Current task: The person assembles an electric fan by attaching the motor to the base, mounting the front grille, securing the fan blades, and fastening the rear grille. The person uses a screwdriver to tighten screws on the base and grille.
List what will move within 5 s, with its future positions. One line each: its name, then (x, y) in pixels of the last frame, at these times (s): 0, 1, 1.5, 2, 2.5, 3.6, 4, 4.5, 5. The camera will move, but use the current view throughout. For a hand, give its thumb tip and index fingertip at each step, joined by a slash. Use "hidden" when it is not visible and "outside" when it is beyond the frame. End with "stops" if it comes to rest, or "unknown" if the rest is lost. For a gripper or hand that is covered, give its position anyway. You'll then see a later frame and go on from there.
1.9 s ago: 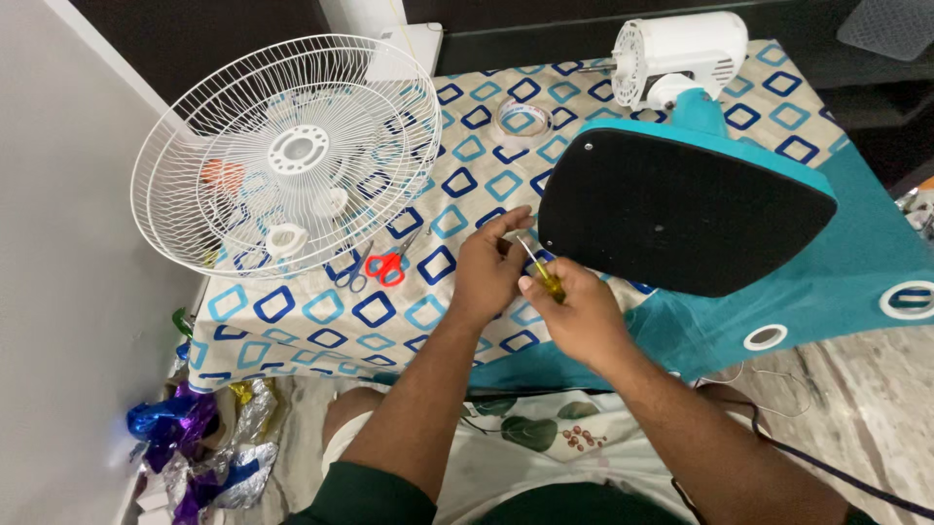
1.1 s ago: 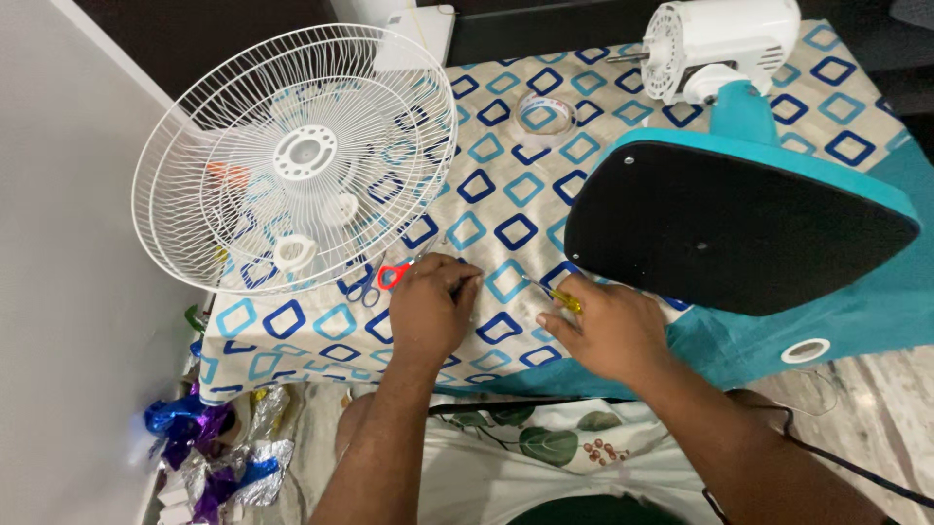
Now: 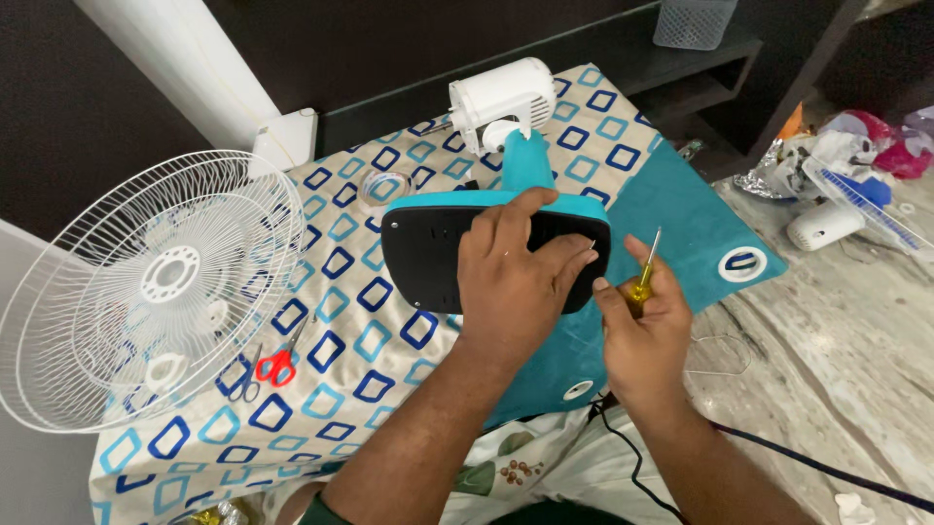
yellow-handled screwdriver: (641, 283) (627, 282) (610, 295) (603, 295) (604, 295) (601, 292) (599, 289) (604, 285) (604, 282)
small silver screw: hidden (597, 238) (596, 227) (590, 226) (591, 224) (593, 224) stops
left hand: (594, 256)/(581, 239) (589, 240)/(554, 233) (587, 233)/(579, 191) (579, 227)/(574, 186) stops
right hand: (597, 283)/(626, 239) (585, 291)/(602, 246) (610, 287)/(606, 289) (613, 281)/(591, 288) (614, 273)/(581, 288) (598, 267)/(593, 287) (612, 256)/(587, 285) (627, 251)/(590, 281) (613, 258)/(582, 275)

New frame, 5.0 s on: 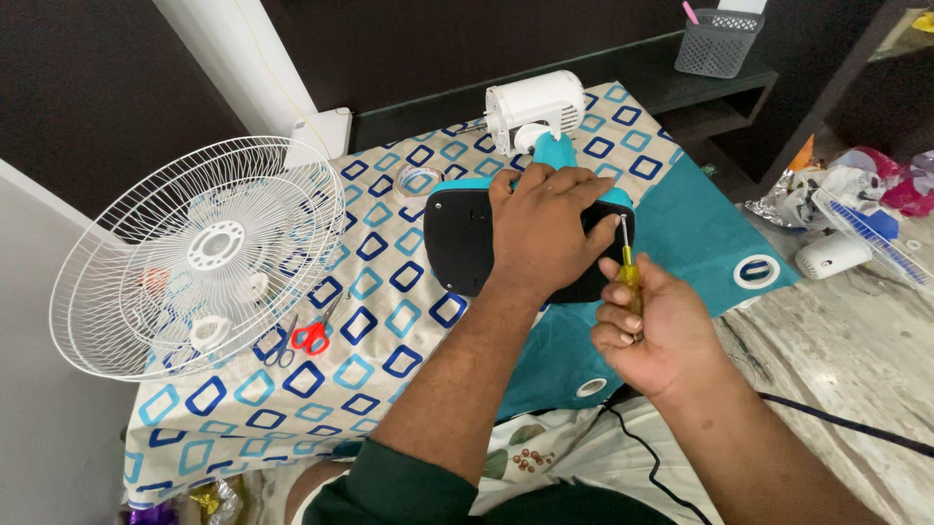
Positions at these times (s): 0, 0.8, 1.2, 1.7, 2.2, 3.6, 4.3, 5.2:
yellow-handled screwdriver: (630, 277) (628, 278) (622, 279) (628, 282) (630, 272) (479, 347) (506, 340) (661, 323)
small silver screw: hidden hidden hidden hidden hidden hidden (370, 304) (599, 314)
left hand: (610, 226)/(607, 185) (611, 227)/(606, 186) (608, 227)/(605, 185) (609, 226)/(606, 187) (608, 224)/(607, 189) (357, 309)/(349, 299) (371, 305)/(368, 302) (595, 317)/(604, 322)
right hand: (640, 256)/(611, 269) (644, 254)/(620, 276) (634, 259)/(586, 271) (642, 262)/(626, 276) (645, 257)/(620, 272) (465, 363)/(479, 348) (488, 356)/(510, 355) (615, 326)/(641, 336)

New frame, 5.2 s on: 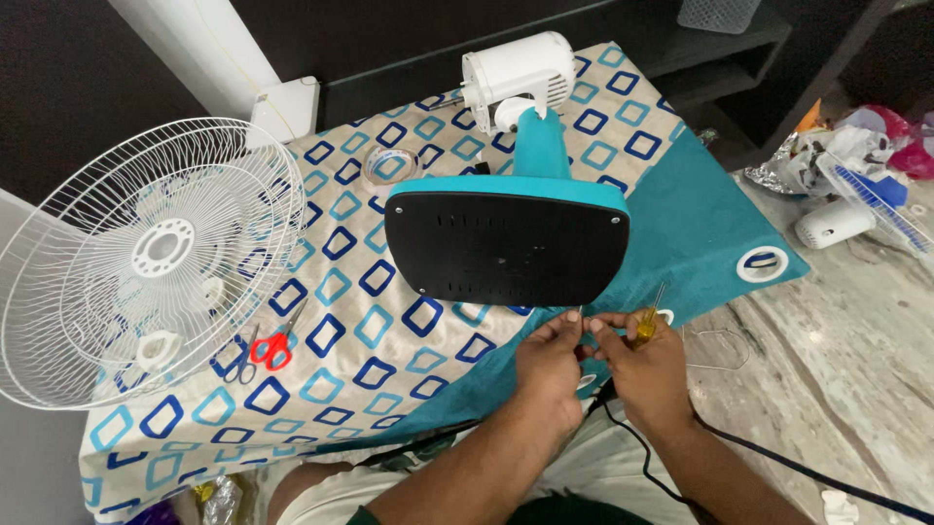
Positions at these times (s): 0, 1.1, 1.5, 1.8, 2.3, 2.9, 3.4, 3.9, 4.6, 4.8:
yellow-handled screwdriver: (647, 322) (644, 318) (636, 321) (614, 347) (606, 359) (598, 359) (599, 365) stops
small silver screw: (581, 311) (581, 307) (593, 306) (599, 303) (589, 304) stops
left hand: (577, 314)/(586, 318) (581, 309)/(585, 311) (586, 306)/(567, 309) (582, 304)/(575, 306) (584, 305)/(586, 306) stops
right hand: (598, 325)/(625, 336) (595, 318)/(628, 336) (612, 320)/(609, 336) (616, 355)/(598, 356) (607, 349)/(582, 360) (605, 340)/(589, 354) (601, 338)/(585, 348) (601, 336)/(587, 348) (606, 338)/(585, 349) (596, 336)/(588, 342)

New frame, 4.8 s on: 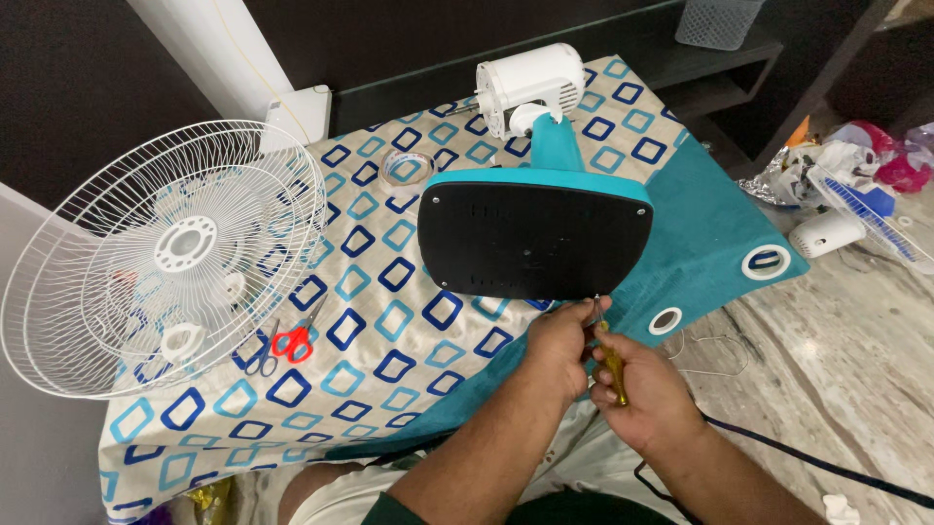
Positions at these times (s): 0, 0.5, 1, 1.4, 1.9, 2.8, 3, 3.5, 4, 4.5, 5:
yellow-handled screwdriver: (611, 359) (612, 358) (609, 349) (606, 341) (602, 336) (596, 338) (600, 331) (601, 334) (600, 342) (603, 337) (604, 322)
left hand: (588, 299)/(602, 302) (584, 304)/(597, 301) (436, 271)/(401, 270) (456, 265)/(443, 249) (454, 262)/(445, 246) (457, 262)/(444, 246) (457, 262)/(445, 247) (456, 265)/(444, 244) (457, 264)/(445, 248) (457, 268)/(443, 249) (457, 265)/(447, 240)
right hand: (606, 329)/(598, 336) (602, 324)/(596, 335) (601, 325)/(598, 333) (615, 321)/(590, 327) (610, 312)/(580, 321) (602, 314)/(585, 329) (610, 308)/(579, 323) (610, 314)/(587, 327) (601, 311)/(590, 327) (603, 311)/(600, 325) (608, 310)/(590, 326)

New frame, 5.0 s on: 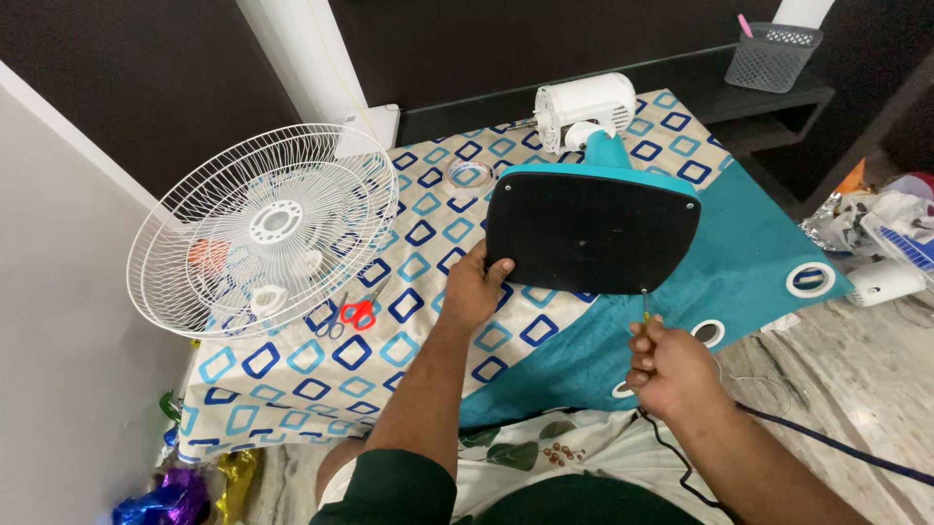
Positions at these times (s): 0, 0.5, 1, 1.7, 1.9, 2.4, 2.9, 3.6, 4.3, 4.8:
yellow-handled screwdriver: (648, 328) (647, 346) (649, 327) (546, 355) (518, 360) (406, 292) stops
teal fan stand with white motor: (597, 188) (599, 187) (600, 187) (602, 193) (602, 193) (602, 193) (604, 199) (645, 179) (673, 184) (673, 177)
left hand: (516, 259)/(507, 238) (517, 257)/(504, 241) (517, 260)/(507, 245) (504, 304)/(499, 289) (493, 357)/(498, 340) (388, 312)/(387, 303) (503, 286)/(462, 230) (580, 260)/(563, 249) (611, 265)/(610, 264) (578, 205)/(562, 204)
right hand: (653, 317)/(634, 330) (646, 314)/(641, 328) (656, 317)/(640, 326) (555, 381)/(533, 347) (524, 376)/(511, 345) (533, 314)/(532, 299) (638, 277)/(671, 266) (607, 303)/(657, 265) (598, 306)/(689, 243) (581, 309)/(690, 233)

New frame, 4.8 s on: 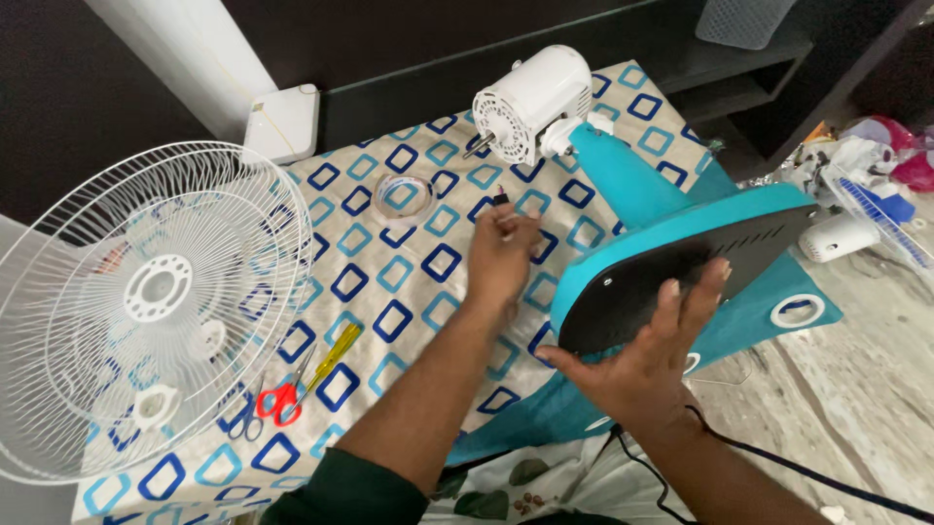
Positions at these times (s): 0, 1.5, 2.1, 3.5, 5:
teal fan stand with white motor: (647, 209) (662, 186) (598, 206) (592, 180) (595, 178)
left hand: (532, 216)/(514, 207) (451, 156)/(461, 200) (398, 290)/(426, 320) (438, 280)/(409, 260) (467, 241)/(467, 219)
right hand: (543, 359)/(670, 285) (649, 354)/(663, 332) (662, 335)/(700, 284) (516, 261)/(515, 188) (484, 211)/(507, 194)

